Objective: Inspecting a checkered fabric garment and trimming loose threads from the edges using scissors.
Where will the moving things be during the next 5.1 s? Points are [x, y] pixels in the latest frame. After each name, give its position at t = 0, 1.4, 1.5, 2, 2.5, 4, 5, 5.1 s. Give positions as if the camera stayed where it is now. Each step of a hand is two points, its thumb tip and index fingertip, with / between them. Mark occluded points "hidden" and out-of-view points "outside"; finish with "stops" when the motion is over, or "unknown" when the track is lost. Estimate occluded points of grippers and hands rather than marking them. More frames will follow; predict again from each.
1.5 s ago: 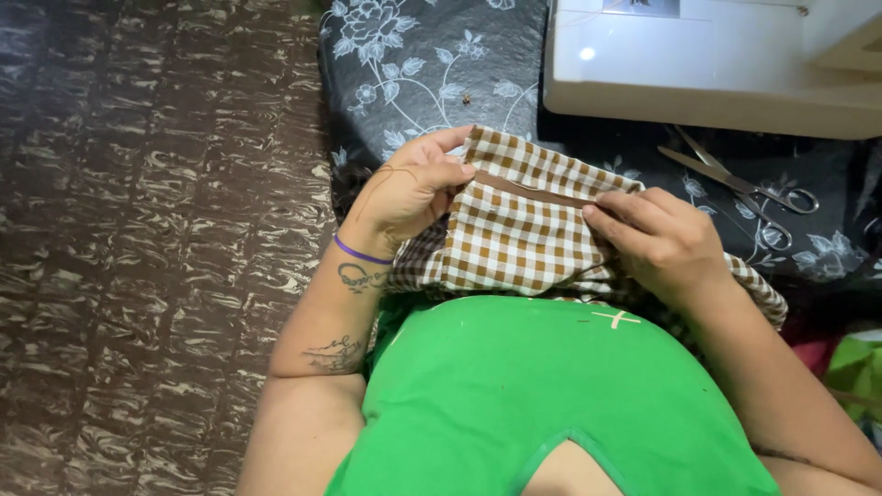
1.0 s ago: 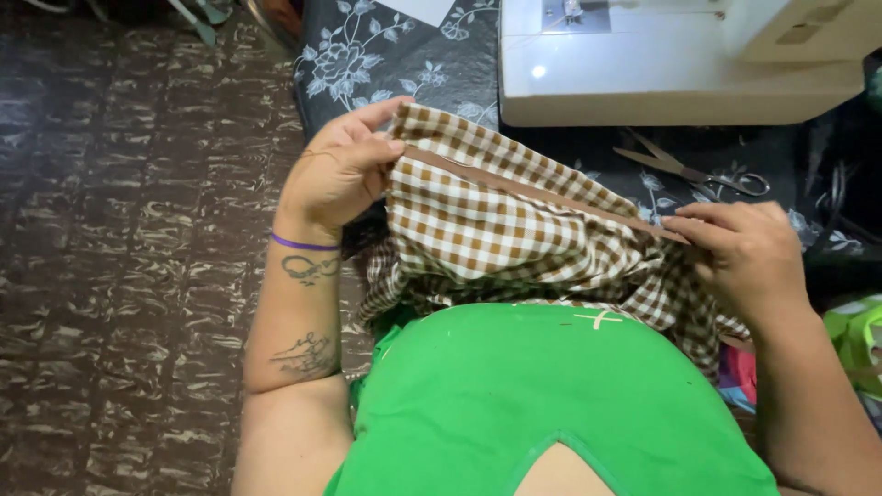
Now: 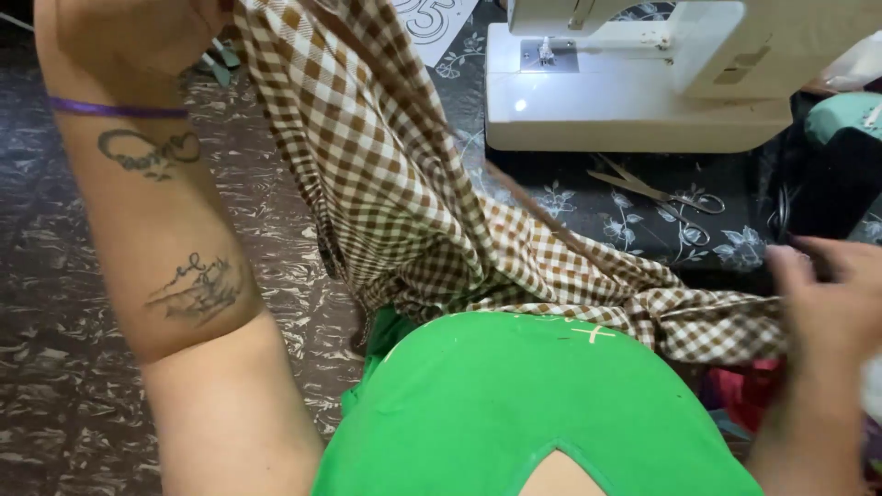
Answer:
brown and white checkered garment: [448, 220] [524, 205] [519, 239] [510, 234] [502, 248] [507, 236] stops
narrow brown fabric strip: [531, 207] [495, 221] [483, 234] [457, 216] [472, 208] [480, 185] stops
left hand: [280, 7]/[275, 17] [347, 60]/[344, 43] [370, 99]/[376, 40] [362, 127]/[363, 93] [360, 151]/[360, 120] [353, 154]/[343, 125] [355, 161]/[340, 132] [354, 162]/[341, 135]
right hand: [776, 250]/[803, 246] [730, 178]/[733, 179] [684, 194]/[688, 189] [511, 280]/[512, 277] [546, 238]/[547, 249] [563, 201]/[584, 214] stops

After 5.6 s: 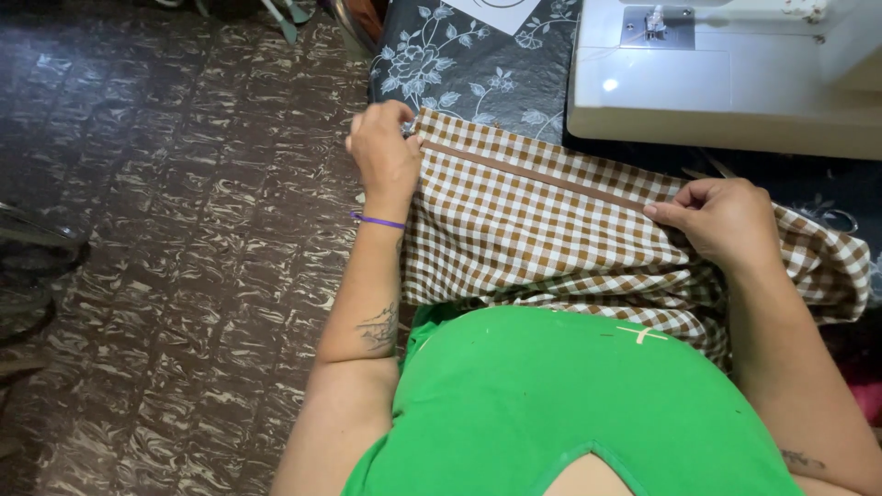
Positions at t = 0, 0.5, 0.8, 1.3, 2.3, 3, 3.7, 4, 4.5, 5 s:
narrow brown fabric strip: [551, 180] [558, 183] [558, 183] [560, 184] [555, 182] [563, 185] [577, 182] [582, 187] [529, 231] [423, 253]
left hand: [418, 135]/[413, 126] [419, 163]/[444, 148] [430, 177]/[444, 149] [433, 173]/[444, 150] [439, 141]/[411, 122] [414, 123]/[410, 126] [423, 144]/[402, 111] [480, 172]/[464, 142] [382, 143]/[381, 151] [258, 131]/[271, 131]
right hand: [646, 207]/[675, 227] [648, 206]/[675, 228] [648, 207]/[676, 229] [646, 206]/[676, 229] [646, 207]/[672, 227] [644, 215]/[668, 229] [674, 218]/[681, 224] [680, 232]/[681, 228] [637, 299]/[622, 292] [631, 202]/[634, 194]

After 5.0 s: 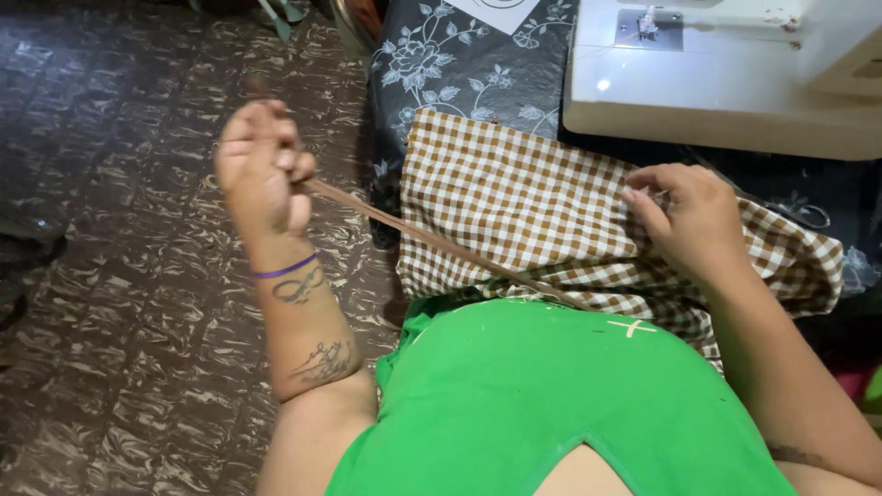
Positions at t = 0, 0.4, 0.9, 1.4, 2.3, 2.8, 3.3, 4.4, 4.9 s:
brown and white checkered garment: [565, 227] [549, 220] [546, 226] [546, 218] [546, 217] [574, 214] [601, 222] [632, 227] [656, 242]
narrow brown fabric strip: [427, 238] [469, 252] [470, 253] [471, 251] [474, 257] [506, 137] [540, 159] [558, 168] [621, 170]
left hand: [269, 110]/[281, 111] [409, 116]/[411, 122] [433, 108]/[435, 109] [455, 124]/[458, 129] [461, 146]/[460, 144] [474, 173]/[476, 174] [492, 207]/[487, 206] [499, 225]/[494, 213] [552, 238]/[554, 226]
right hand: [628, 193]/[631, 186] [571, 188]/[578, 173] [497, 149]/[496, 112] [486, 123]/[479, 120] [501, 101]/[495, 106] [565, 71]/[556, 75] [643, 61]/[637, 56] [661, 49]/[658, 58] [743, 61]/[728, 67]

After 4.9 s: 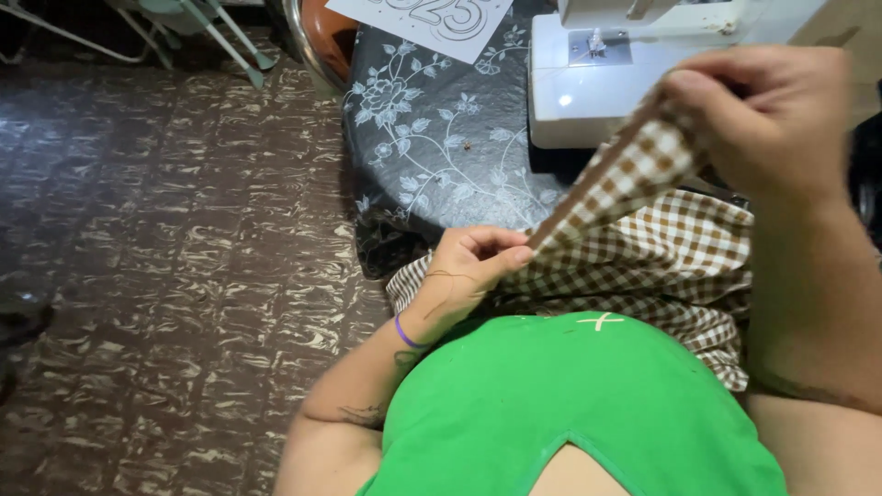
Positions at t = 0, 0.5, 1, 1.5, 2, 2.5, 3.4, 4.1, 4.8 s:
brown and white checkered garment: [627, 248] [688, 265] [650, 212] [657, 201] [657, 211] [653, 214] [669, 219] [669, 222] [660, 215]
narrow brown fabric strip: [586, 183] [774, 154] [609, 154] [640, 126] [640, 134] [608, 185] [648, 160] [651, 173] [617, 153]
left hand: [531, 254]/[531, 242] [699, 222]/[704, 208] [583, 218]/[580, 201] [636, 139]/[631, 123] [650, 139]/[638, 131] [644, 140]/[642, 134] [643, 161]/[641, 158] [644, 182]/[638, 181] [607, 160]/[607, 161]
right hand: [679, 73]/[666, 80] outside/[869, 0] [664, 77]/[663, 74] [667, 101]/[663, 103] [658, 118]/[660, 114] [655, 124]/[659, 118] [665, 166]/[652, 167] [667, 182]/[655, 177] [664, 121]/[656, 99]

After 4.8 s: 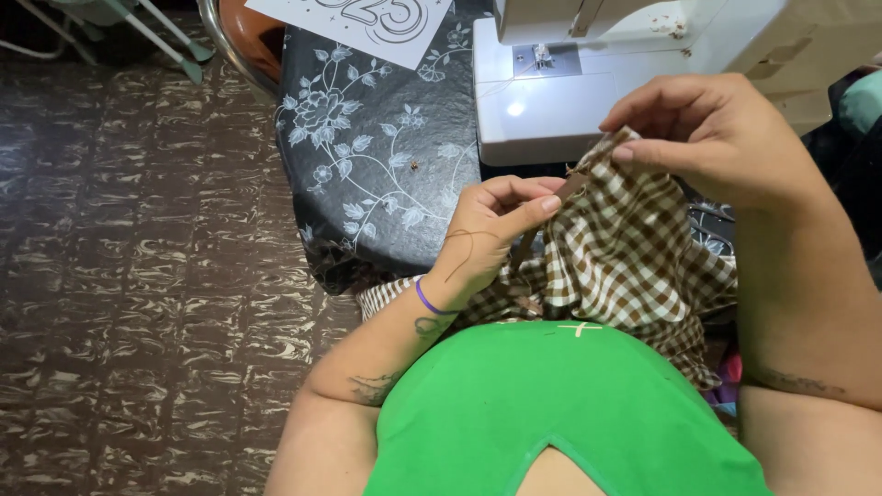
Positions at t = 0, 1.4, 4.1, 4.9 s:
brown and white checkered garment: [613, 262] [617, 256] [610, 264] [621, 339]
narrow brown fabric strip: [565, 193] [562, 179] [692, 164] [581, 263]
left hand: [554, 202]/[555, 201] [552, 192]/[546, 194] [427, 245]/[418, 254] [577, 309]/[588, 276]
right hand: [613, 158]/[604, 132] [607, 137]/[598, 116] unknown

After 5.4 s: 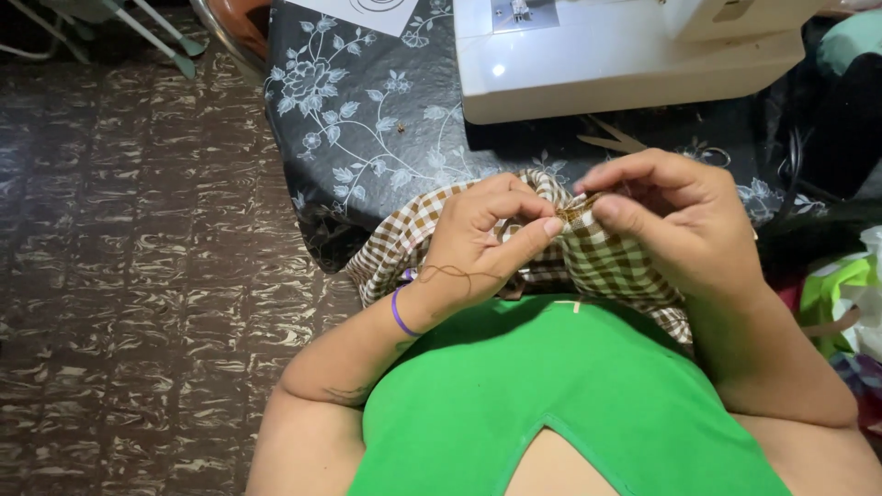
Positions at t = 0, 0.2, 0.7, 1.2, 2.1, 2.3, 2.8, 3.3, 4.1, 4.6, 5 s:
brown and white checkered garment: [593, 262] [589, 267] [583, 249] [563, 237] [545, 219] [542, 222] [539, 222] [540, 224] [536, 219] [526, 201] [531, 207]
metal scissors: [630, 145] [630, 145] [630, 145] [638, 138] [583, 207] [573, 202] [567, 197] [565, 201] [562, 191] [507, 76] [522, 82]
left hand: [558, 222]/[554, 224] [563, 229]/[563, 233] [537, 207]/[537, 214] [517, 190]/[512, 183] [511, 182]/[502, 163] [513, 184]/[511, 163] [515, 185]/[519, 169] [517, 188]/[520, 172] [519, 193]/[517, 176] [505, 192]/[514, 192] [502, 192]/[508, 196]
right hand: [595, 208]/[591, 188] [573, 221]/[568, 206] [671, 159]/[659, 141] [705, 193]/[674, 162] [662, 308]/[638, 262] [652, 300]/[628, 261] [651, 297]/[625, 258] [645, 298]/[622, 258] [633, 296]/[629, 242] [554, 212]/[583, 173] [564, 192]/[592, 193]

